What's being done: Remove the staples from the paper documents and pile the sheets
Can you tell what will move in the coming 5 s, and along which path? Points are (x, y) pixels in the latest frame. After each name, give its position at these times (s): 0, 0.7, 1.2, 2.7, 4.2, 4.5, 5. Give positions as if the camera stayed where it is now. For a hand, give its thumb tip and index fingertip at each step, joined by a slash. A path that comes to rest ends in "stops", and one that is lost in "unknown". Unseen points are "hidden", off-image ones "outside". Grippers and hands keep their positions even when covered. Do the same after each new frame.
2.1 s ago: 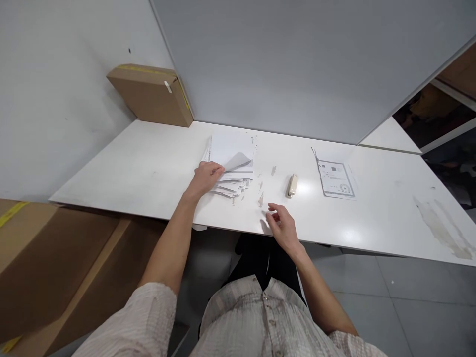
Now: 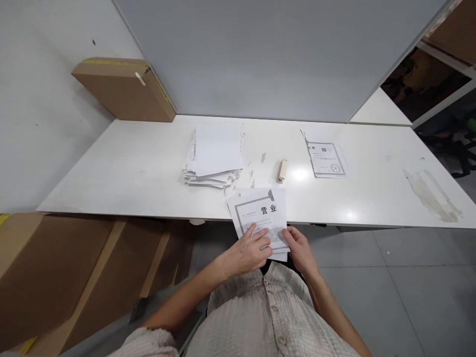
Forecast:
paper sheets with printed heading page: (261, 220) (264, 232) (271, 216) (283, 218) (294, 205) (290, 206) (287, 207)
left hand: (265, 254)/(267, 255) (243, 224)/(244, 230) (252, 220)/(255, 220) (260, 220)/(263, 225) (280, 192)/(283, 193) (281, 192)/(283, 194) (279, 192)/(281, 197)
right hand: (283, 230)/(280, 232) (288, 233)/(286, 241) (306, 243)/(302, 241) (308, 217)/(310, 217) (316, 188)/(322, 186) (296, 155)/(300, 151) (272, 153)/(272, 156)

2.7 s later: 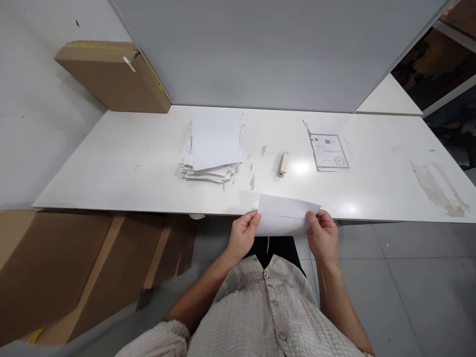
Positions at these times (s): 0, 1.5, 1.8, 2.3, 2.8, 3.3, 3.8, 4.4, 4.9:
paper sheets with printed heading page: (283, 214) (297, 202) (293, 204) (291, 204) (290, 205) (292, 206) (301, 200) (337, 159) (332, 153)
left hand: (260, 216)/(262, 221) (280, 187)/(284, 188) (281, 187)/(284, 188) (280, 187)/(282, 192) (280, 187)/(282, 191) (280, 187)/(284, 188) (287, 199)/(293, 194) (279, 192)/(283, 182) (272, 193)/(279, 187)
right hand: (309, 213)/(311, 213) (317, 183)/(323, 181) (298, 148)/(302, 144) (272, 146)/(273, 149) (272, 149)/(271, 150) (272, 147)/(275, 148) (351, 188)/(340, 186) (356, 156)/(357, 157) (346, 148)/(347, 148)

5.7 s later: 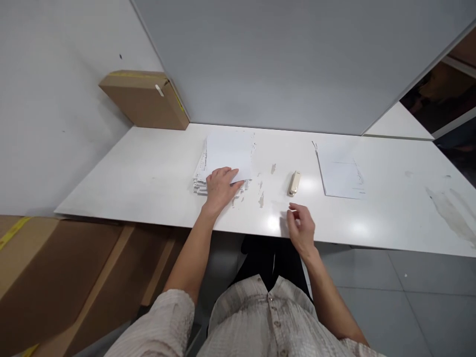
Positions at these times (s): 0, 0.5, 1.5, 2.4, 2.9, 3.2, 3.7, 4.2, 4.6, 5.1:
white paper sheets: (229, 156) (229, 156) (257, 202) (282, 229) (277, 236) (283, 232) (287, 235) (288, 235) stops
left hand: (242, 181)/(239, 172) (230, 173)/(232, 181) (261, 236)/(268, 231) (252, 215)/(252, 222) (252, 214)/(251, 222) (264, 217)/(262, 214) (265, 218)/(265, 220) (266, 220)/(267, 223) stops
right hand: (290, 214)/(288, 206) (273, 215)/(269, 210) (274, 199)/(269, 198) (312, 233)/(306, 234) (309, 233)/(302, 229) (312, 232)/(300, 229) (306, 240)/(299, 234) (309, 240)/(302, 238) (313, 239)/(307, 243) (314, 239)/(312, 250)

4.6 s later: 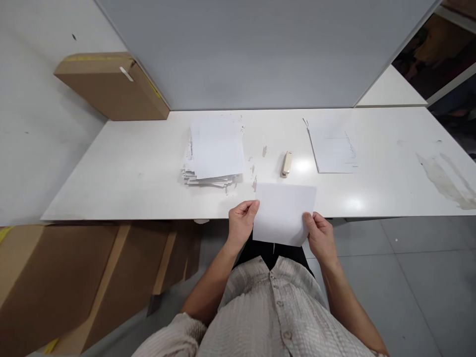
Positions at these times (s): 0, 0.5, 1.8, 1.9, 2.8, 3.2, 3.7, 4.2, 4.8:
white paper sheets: (283, 213) (284, 213) (302, 208) (302, 209) (294, 208) (293, 207) (293, 206) (299, 208) hidden
left hand: (259, 203)/(260, 207) (261, 201)/(262, 208) (282, 191)/(286, 189) (282, 191)/(287, 188) (282, 191)/(287, 188) (282, 190)/(286, 188) (282, 190)/(286, 189) (287, 201)/(294, 198) (279, 194)/(283, 190)
right hand: (306, 215)/(301, 221) (307, 216)/(306, 226) (322, 199)/(325, 212) (321, 197)/(323, 210) (269, 149)/(272, 147) (269, 151)/(272, 151) (269, 150)/(272, 150) (351, 186)/(345, 187) unknown

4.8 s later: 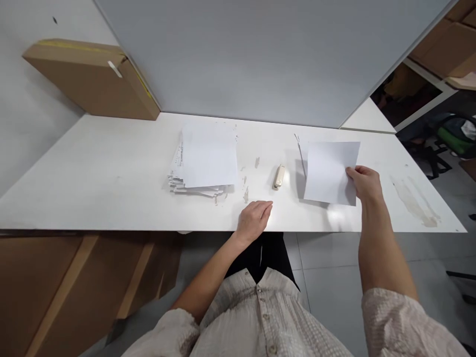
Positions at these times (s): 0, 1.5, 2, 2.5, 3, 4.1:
white paper sheets: (210, 157) (248, 196) (267, 227) (295, 227) (276, 232) (258, 230)
left hand: (271, 208)/(275, 204) (250, 228)/(259, 220) (238, 223)/(244, 221) (272, 262)/(284, 254) (257, 244)/(259, 247) (244, 217)/(249, 213)

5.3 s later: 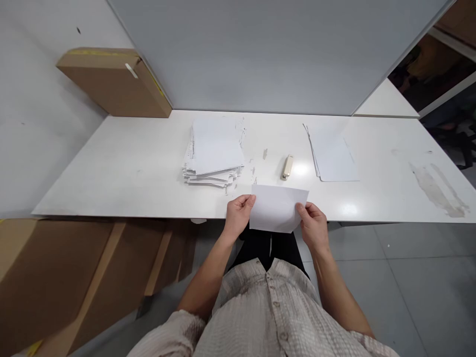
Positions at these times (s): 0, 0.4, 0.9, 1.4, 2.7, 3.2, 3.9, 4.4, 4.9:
white paper sheets: (277, 208) (283, 210) (296, 210) (298, 209) (295, 212) (295, 217) (336, 174) (338, 162) (333, 161)
left hand: (256, 196)/(258, 202) (262, 195)/(261, 191) (280, 194)/(283, 193) (282, 190)/(285, 190) (281, 190)/(285, 189) (284, 199)/(288, 198) (285, 194)/(290, 185) (262, 197)/(267, 192) (232, 174)/(225, 161)
right hand: (298, 205)/(296, 205) (304, 202)/(303, 205) (317, 196)/(317, 200) (320, 192)/(325, 193) (272, 157)/(275, 151) (329, 188)/(329, 187) (351, 169)/(352, 171) (346, 157)/(350, 159) (341, 151)/(352, 140)

